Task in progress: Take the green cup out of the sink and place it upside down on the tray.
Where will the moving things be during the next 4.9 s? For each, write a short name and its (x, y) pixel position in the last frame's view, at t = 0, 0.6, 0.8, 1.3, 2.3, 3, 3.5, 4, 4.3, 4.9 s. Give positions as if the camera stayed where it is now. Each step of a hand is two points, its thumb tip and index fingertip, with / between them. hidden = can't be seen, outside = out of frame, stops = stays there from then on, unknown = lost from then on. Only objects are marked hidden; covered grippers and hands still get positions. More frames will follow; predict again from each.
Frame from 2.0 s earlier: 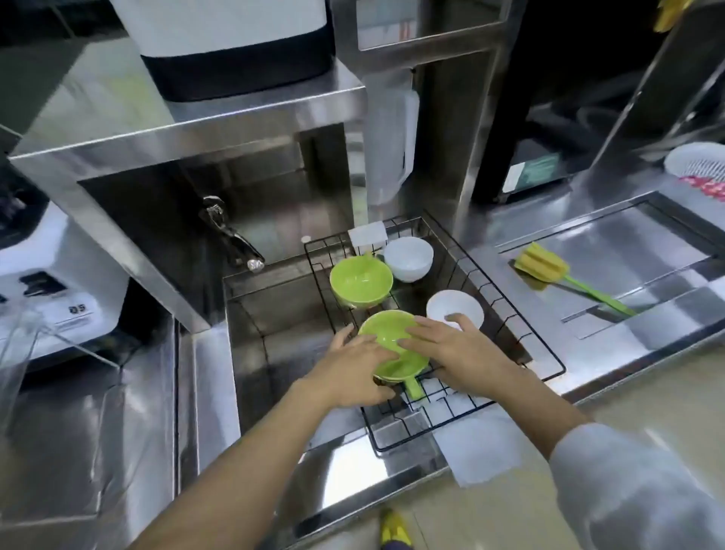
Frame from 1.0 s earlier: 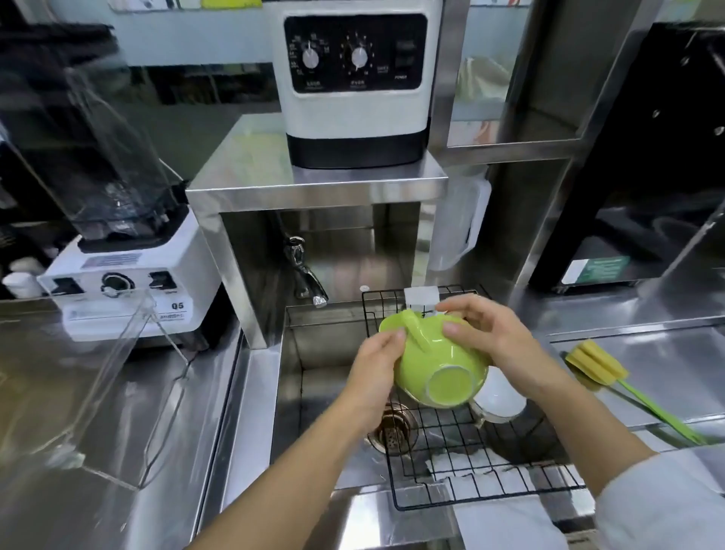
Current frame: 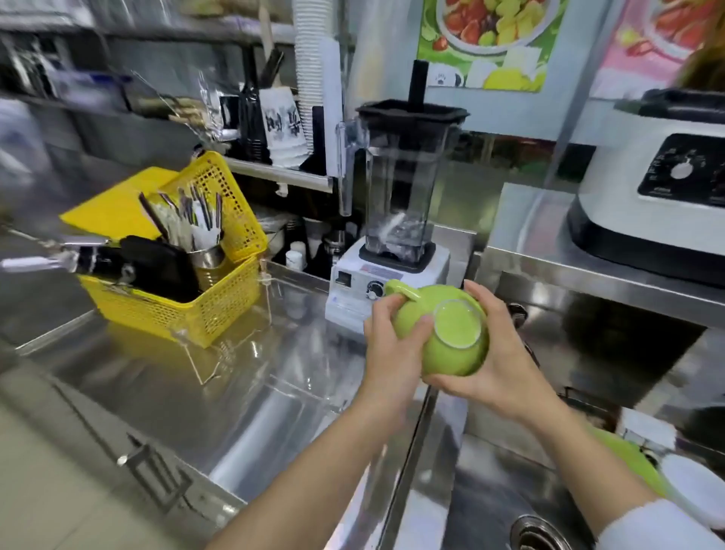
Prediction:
green cup with handle: (442, 330) (345, 310) (346, 316) (347, 317) (353, 322) stops
green cup with handle: (630, 459) (630, 459) (630, 459) (630, 459) (616, 466) (615, 487) (626, 427) (463, 321) (340, 272) (272, 297)
left hand: (434, 312)/(418, 294) (347, 299)/(327, 296) (345, 305)/(328, 307) (343, 308)/(324, 292) (628, 481)/(633, 437) (626, 480)/(620, 479) (628, 382)/(645, 400) (436, 278)/(461, 285) (322, 220)/(324, 221) (267, 258)/(270, 255)
right hand: (427, 382)/(458, 279) (327, 337)/(342, 277) (330, 338)/(343, 283) (334, 330)/(353, 274) (621, 503)/(635, 436) (661, 488)/(651, 488) (669, 419)/(662, 378) (483, 365)/(492, 273) (323, 304)/(350, 227) (241, 308)/(275, 257)

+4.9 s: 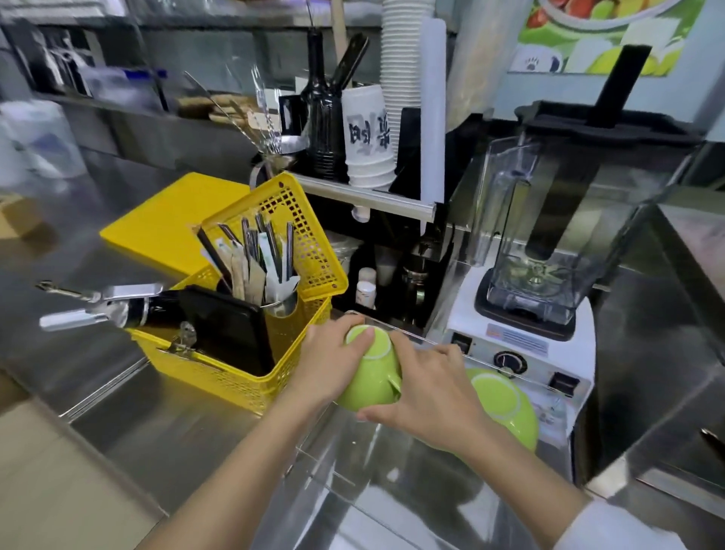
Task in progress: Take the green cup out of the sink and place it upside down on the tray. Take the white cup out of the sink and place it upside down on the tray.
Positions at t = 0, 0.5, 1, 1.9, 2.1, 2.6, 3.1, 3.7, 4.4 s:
white cup with gold handle: outside outside outside outside outside outside outside (633, 489) (370, 451)
left hand: (372, 325)/(368, 314) (375, 332)/(367, 317) (589, 383)/(547, 329) outside outside outside outside (529, 403)/(539, 384) (333, 404)/(352, 401)
right hand: (351, 410)/(385, 326) (362, 410)/(387, 328) (574, 422)/(594, 333) outside outside outside outside (582, 541)/(625, 411) (360, 504)/(384, 406)

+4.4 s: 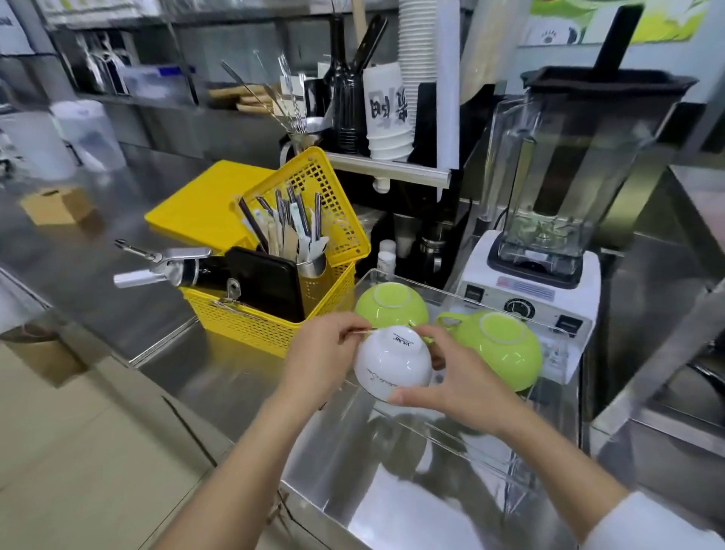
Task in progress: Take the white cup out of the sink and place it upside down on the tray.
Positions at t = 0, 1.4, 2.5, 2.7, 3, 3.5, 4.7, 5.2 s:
plain white cup: outside outside outside outside outside outside (492, 410) (492, 410)
left hand: (362, 332)/(377, 330) outside outside outside outside outside (500, 370)/(484, 368) (487, 366)/(485, 367)
right hand: (386, 400)/(405, 329) outside outside outside outside outside (475, 456)/(495, 379) (469, 450)/(494, 383)

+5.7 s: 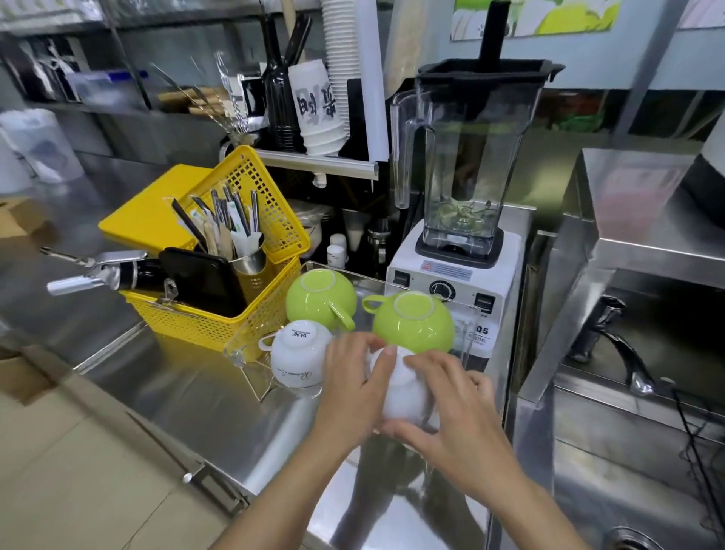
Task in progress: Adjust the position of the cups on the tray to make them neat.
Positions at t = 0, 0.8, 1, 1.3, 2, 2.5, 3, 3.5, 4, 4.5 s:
green cup with handle: (413, 323) (413, 323) (413, 323) (413, 323) (413, 323) (413, 323) (404, 330) (413, 320) (413, 288) (405, 285)
green cup with handle: (321, 299) (321, 299) (321, 300) (323, 302) (318, 300) (310, 299) (304, 292) stops
left hand: (395, 346)/(388, 345) (313, 257)/(320, 256) (309, 270)/(318, 265) (303, 281)/(330, 272) (302, 303)/(319, 284) (295, 280)/(317, 266) (377, 299)/(381, 294) (391, 278)/(397, 279) (430, 266)/(439, 284) (421, 238)/(413, 253)
right hand: (377, 427)/(398, 358) (394, 307)/(393, 304) (343, 297)/(348, 295) (333, 311)/(350, 311) (351, 299)/(352, 296) (347, 292)/(364, 268) (382, 300)/(402, 278) (390, 284)/(399, 277) (436, 249)/(445, 264) (443, 266)/(468, 252)

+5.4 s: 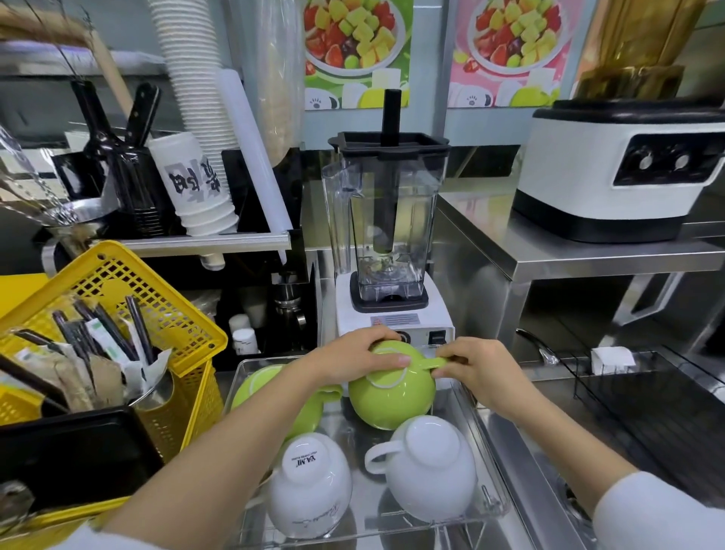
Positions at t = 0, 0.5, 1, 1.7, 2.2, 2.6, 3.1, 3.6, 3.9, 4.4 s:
plain white cup: (429, 467) (429, 467) (431, 472) (425, 424) (388, 386) (424, 389) (423, 447) (429, 471) (431, 476) (393, 493)
left hand: (411, 358)/(409, 340) (402, 396)/(400, 347) (446, 456)/(442, 403) (440, 479)/(446, 355) (426, 383)/(365, 350) (452, 440)/(413, 331) (452, 484)/(408, 377) (458, 499)/(399, 434) (456, 499)/(396, 434) (343, 394)/(324, 381)
right hand: (430, 367)/(433, 356) (421, 378)/(421, 368) (439, 471)/(415, 407) (422, 466)/(413, 370) (402, 457)/(416, 358) (432, 442)/(469, 434) (445, 461)/(461, 454) (449, 459)/(447, 447) (451, 451)/(452, 454) (361, 479)/(364, 421)

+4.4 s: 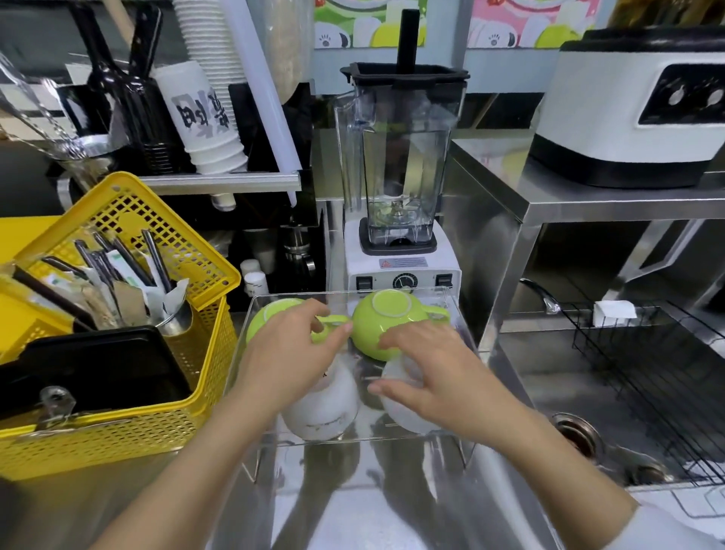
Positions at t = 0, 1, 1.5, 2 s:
white cup with gold handle: (322, 403) (307, 390) (300, 404) (294, 401)
left hand: (353, 319)/(335, 310) (294, 361)/(310, 330) (307, 410)/(317, 366) (309, 412)/(302, 384)
right hand: (369, 384)/(372, 343) (314, 412)/(303, 324) (327, 420)/(291, 340) (334, 384)/(335, 376)

